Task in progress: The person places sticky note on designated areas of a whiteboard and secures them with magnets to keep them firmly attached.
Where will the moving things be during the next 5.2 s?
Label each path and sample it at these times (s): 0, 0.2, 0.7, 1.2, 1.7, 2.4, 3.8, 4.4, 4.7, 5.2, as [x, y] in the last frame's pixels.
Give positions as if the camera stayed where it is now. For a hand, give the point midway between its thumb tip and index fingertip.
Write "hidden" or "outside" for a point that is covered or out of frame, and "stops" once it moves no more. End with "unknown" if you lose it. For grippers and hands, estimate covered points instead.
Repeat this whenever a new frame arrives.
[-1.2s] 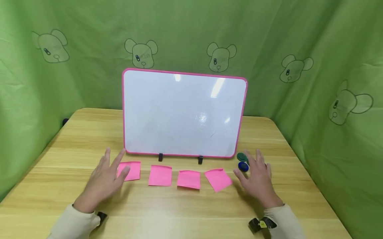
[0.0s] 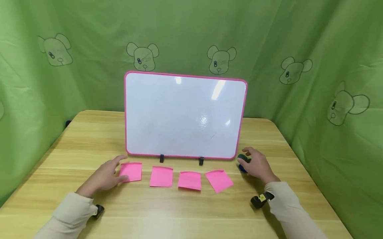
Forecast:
pink sticky note: [131, 172] [131, 172] [131, 172] [131, 172] [134, 169] [130, 168] [131, 151] [133, 143] [134, 140] [135, 136]
round blue magnet: [242, 168] [242, 168] [242, 168] hidden hidden [244, 165] [240, 150] [234, 143] [232, 140] [227, 135]
left hand: [139, 166] [139, 170] [139, 175] [137, 173] [137, 170] [134, 164] [134, 146] [136, 138] [137, 136] [139, 131]
right hand: [249, 153] [248, 156] [247, 159] [245, 164] [248, 163] [250, 159] [250, 147] [245, 141] [242, 138] [237, 133]

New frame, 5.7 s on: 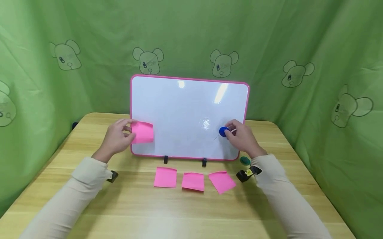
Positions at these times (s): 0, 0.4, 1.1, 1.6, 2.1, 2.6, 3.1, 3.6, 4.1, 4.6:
pink sticky note: [142, 132] [144, 130] [148, 127] [150, 124] [149, 121] [152, 117] [152, 113] [154, 111] stops
round blue magnet: [224, 131] [219, 128] [206, 124] [202, 120] [196, 117] [192, 116] [188, 113] [183, 111] [177, 107] [172, 105]
left hand: [146, 128] [148, 126] [151, 123] [152, 120] [152, 117] [155, 113] [156, 109] [157, 106] stops
right hand: [234, 129] [230, 126] [218, 121] [213, 118] [207, 115] [204, 114] [199, 112] [194, 110] [188, 105] [183, 104]

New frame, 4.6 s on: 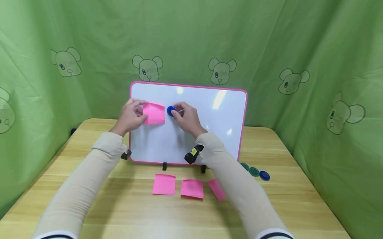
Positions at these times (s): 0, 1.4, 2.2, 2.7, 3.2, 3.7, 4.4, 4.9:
round blue magnet: [172, 111] [155, 103] stops
left hand: [158, 110] [157, 108] [157, 108] [157, 108] [156, 108] [157, 108] [157, 114] [159, 123]
right hand: [183, 110] [168, 103] [169, 101] [170, 102] [171, 103] [176, 104] [188, 111] [205, 119]

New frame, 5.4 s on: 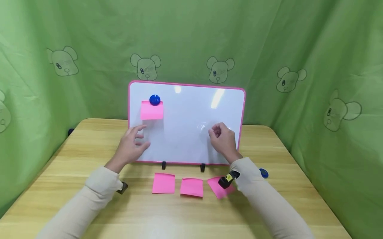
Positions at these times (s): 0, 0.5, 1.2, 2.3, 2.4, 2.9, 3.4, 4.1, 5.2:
pink sticky note: [164, 183] [164, 183] [164, 183] [164, 183] [164, 183] [164, 183] [164, 183] [166, 181] [166, 169]
left hand: [158, 134] [163, 143] [169, 158] [170, 175] [170, 176] [172, 180] [172, 181] [171, 177] [171, 165]
right hand: [220, 130] [231, 142] [244, 153] [251, 160] [251, 160] [252, 160] [252, 162] [252, 161] [254, 159]

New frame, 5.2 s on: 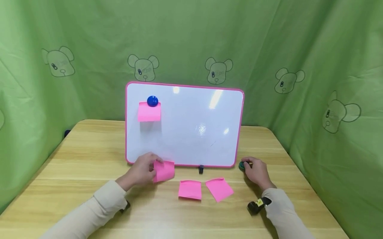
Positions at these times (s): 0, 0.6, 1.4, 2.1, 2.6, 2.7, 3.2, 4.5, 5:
pink sticky note: [164, 171] [166, 166] [169, 154] [173, 146] [176, 141] [176, 140] [180, 136] [188, 123] [189, 118]
round green magnet: [243, 166] [243, 166] [243, 164] [242, 161] [243, 160] [242, 159] [242, 157] [238, 153] [237, 152]
left hand: [169, 167] [169, 162] [172, 150] [176, 142] [180, 138] [180, 137] [183, 134] [193, 121] [194, 117]
right hand: [252, 160] [251, 160] [250, 160] [248, 159] [250, 158] [250, 158] [250, 157] [247, 153] [246, 152]

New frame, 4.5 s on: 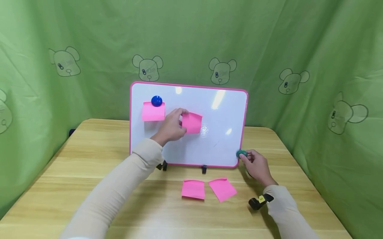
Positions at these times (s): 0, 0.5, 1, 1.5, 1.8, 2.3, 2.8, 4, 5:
pink sticky note: [192, 123] [193, 118] [193, 114] stops
round green magnet: [242, 154] [241, 153] [240, 151] [239, 146] [236, 140] [231, 133] [226, 126] [214, 113] [202, 102]
left hand: [197, 121] [197, 117] [197, 114] stops
right hand: [251, 154] [249, 153] [249, 151] [248, 146] [246, 140] [240, 133] [236, 126] [223, 113] [213, 103]

